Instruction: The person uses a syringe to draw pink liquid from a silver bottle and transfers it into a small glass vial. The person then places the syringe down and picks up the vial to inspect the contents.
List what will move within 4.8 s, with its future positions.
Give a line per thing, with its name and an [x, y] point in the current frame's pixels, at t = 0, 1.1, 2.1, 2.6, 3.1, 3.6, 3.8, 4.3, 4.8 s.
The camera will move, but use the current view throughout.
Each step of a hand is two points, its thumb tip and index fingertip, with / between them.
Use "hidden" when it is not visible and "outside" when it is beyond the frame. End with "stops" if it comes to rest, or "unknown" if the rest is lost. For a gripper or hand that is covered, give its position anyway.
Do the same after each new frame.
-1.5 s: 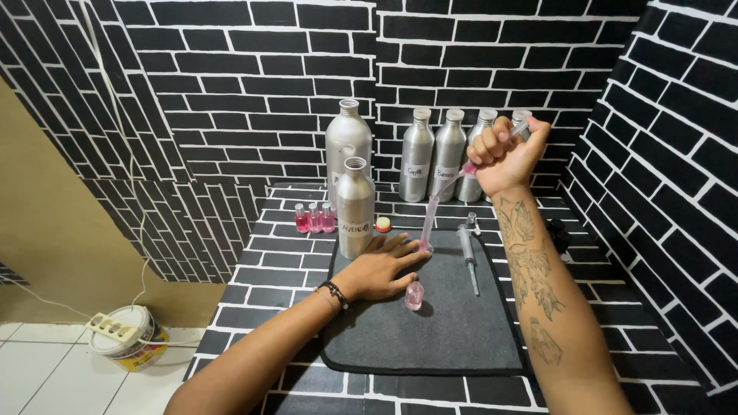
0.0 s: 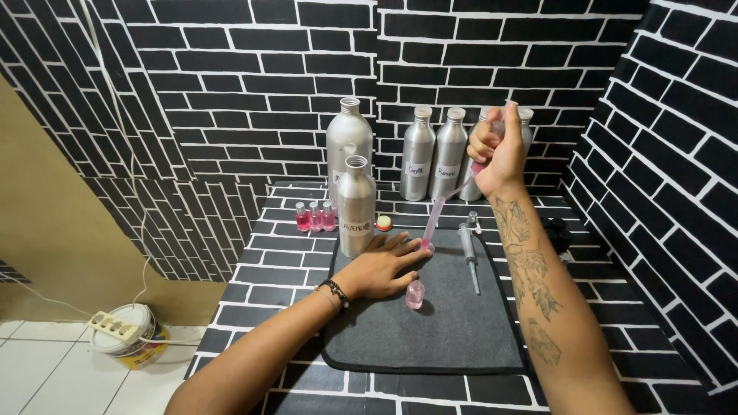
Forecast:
clear syringe with long flexible tube: [488, 144] [513, 143] [505, 149] [498, 146] [479, 148] [479, 149] [488, 149] [494, 146] [497, 136]
right hand: [512, 104]/[491, 119] [583, 113]/[528, 139] [546, 112]/[521, 135] [528, 112]/[507, 123] [488, 114]/[478, 121] [492, 109]/[473, 125] [515, 102]/[484, 129] [538, 98]/[500, 143] [574, 107]/[501, 129]

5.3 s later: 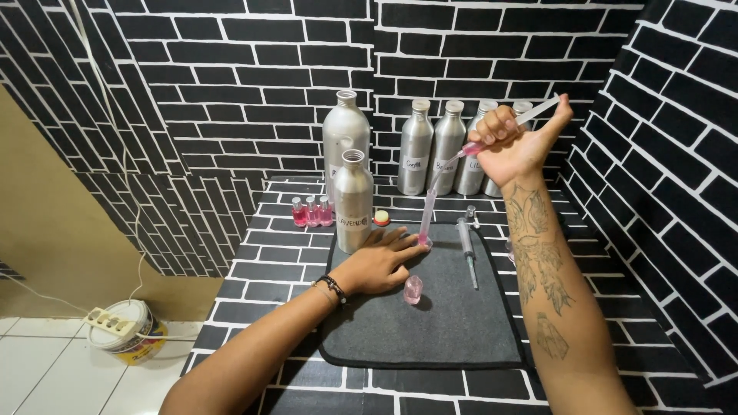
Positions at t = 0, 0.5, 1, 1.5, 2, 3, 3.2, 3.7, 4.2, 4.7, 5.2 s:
clear syringe with long flexible tube: [500, 130] [493, 136] [473, 140] [466, 144] [477, 141] [489, 131] [490, 135] [487, 136] [473, 140] [472, 144] [490, 138]
right hand: [566, 98]/[515, 131] [525, 101]/[509, 120] [482, 109]/[470, 115] [467, 112]/[459, 119] [496, 97]/[472, 126] [550, 92]/[495, 127] [548, 96]/[502, 128] [513, 99]/[494, 103] [486, 114]/[472, 112] [480, 104]/[465, 112] [525, 90]/[495, 135]

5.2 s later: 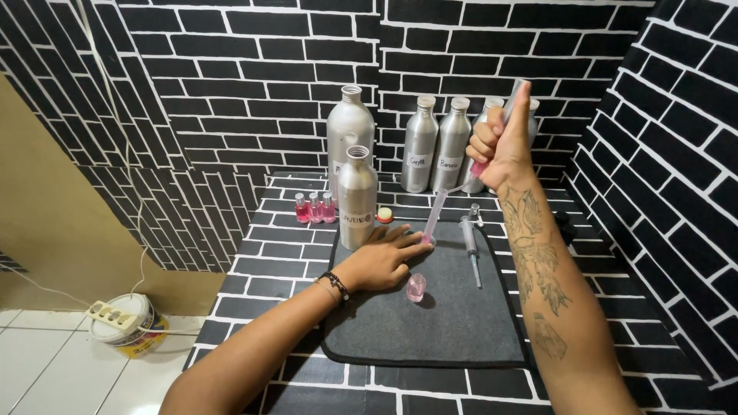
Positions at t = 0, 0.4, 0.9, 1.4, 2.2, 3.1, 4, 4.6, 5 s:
clear syringe with long flexible tube: [496, 136] [507, 129] [522, 128] [521, 133] [484, 138] [500, 135] [522, 130] [513, 132] [482, 134]
right hand: [533, 87]/[501, 132] [575, 93]/[516, 129] [599, 96]/[542, 129] [567, 98]/[537, 100] [492, 102]/[480, 107] [533, 89]/[503, 124] [595, 98]/[541, 127] [541, 102]/[531, 95] [502, 103]/[489, 102]

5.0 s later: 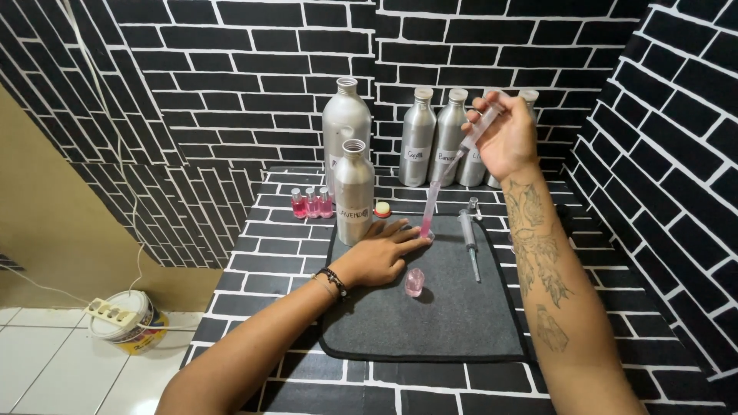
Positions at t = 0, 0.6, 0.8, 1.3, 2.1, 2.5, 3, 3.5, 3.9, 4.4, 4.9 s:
clear syringe with long flexible tube: [481, 126] [483, 132] [491, 130] [503, 126] [519, 124] [514, 128] [513, 125] [523, 123] [519, 112] [494, 105] [511, 93]
right hand: [502, 93]/[488, 93] [501, 86]/[484, 97] [515, 81]/[495, 113] [545, 74]/[514, 121] [590, 91]/[529, 97] [545, 96]/[531, 89] [547, 94]/[531, 89] [558, 91]/[545, 83] [556, 90]/[537, 77] [507, 75]/[508, 72] [536, 67]/[543, 50]

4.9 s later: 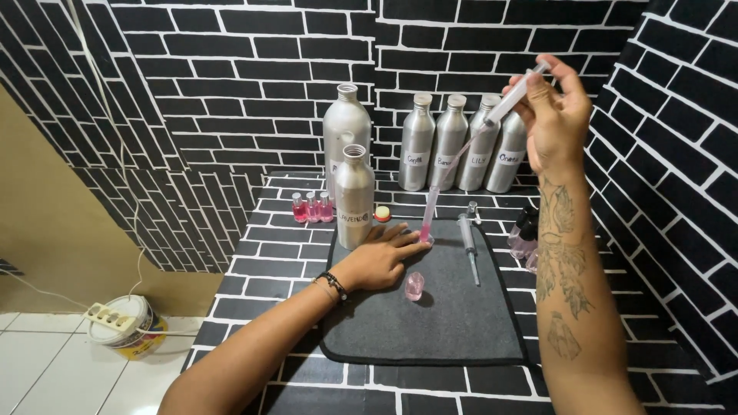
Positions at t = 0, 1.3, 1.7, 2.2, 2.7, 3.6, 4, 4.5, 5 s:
clear syringe with long flexible tube: [510, 100] [456, 205] [448, 227] [449, 235] stops
left hand: [401, 266]/[430, 244] [399, 265]/[429, 247] [399, 265]/[431, 247] [398, 264]/[428, 246] [399, 265]/[429, 246] [397, 265]/[428, 247] [398, 264]/[428, 246] [398, 266]/[429, 246] [389, 262]/[420, 225]
right hand: [534, 76]/[540, 59] [447, 190]/[456, 184] [437, 215]/[443, 207] [437, 223]/[441, 220] [459, 222]/[464, 219] [460, 234]/[470, 232] [461, 229]/[477, 224] [431, 218]/[422, 200] [436, 211]/[428, 200]

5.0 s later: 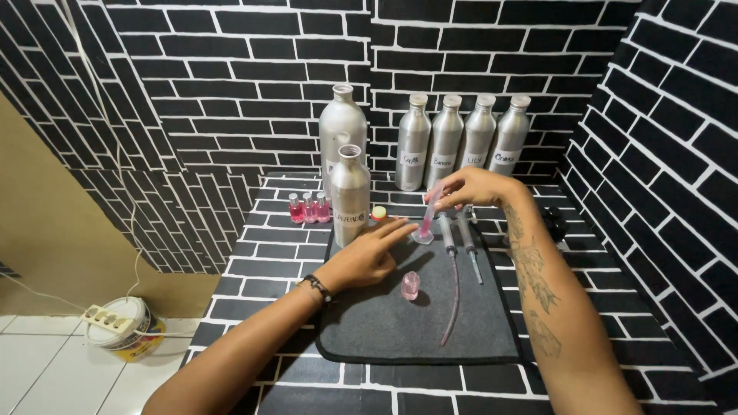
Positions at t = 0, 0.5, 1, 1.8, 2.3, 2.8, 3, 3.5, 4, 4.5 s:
plastic measuring cylinder: [430, 213] [443, 189] [457, 186] [455, 184] [454, 184] [452, 184] stops
left hand: [386, 262]/[417, 224] [381, 283]/[401, 271] [381, 283]/[401, 270] [387, 284]/[402, 269] [387, 283]/[402, 268] [387, 284]/[401, 269] [387, 284]/[402, 269] [387, 284]/[401, 269] [391, 289]/[404, 271] [408, 302]/[413, 273]
right hand: [433, 211]/[426, 199] [445, 187]/[440, 176] [457, 182]/[452, 170] [451, 183]/[455, 178] [450, 181]/[449, 173] [448, 180]/[445, 169] stops

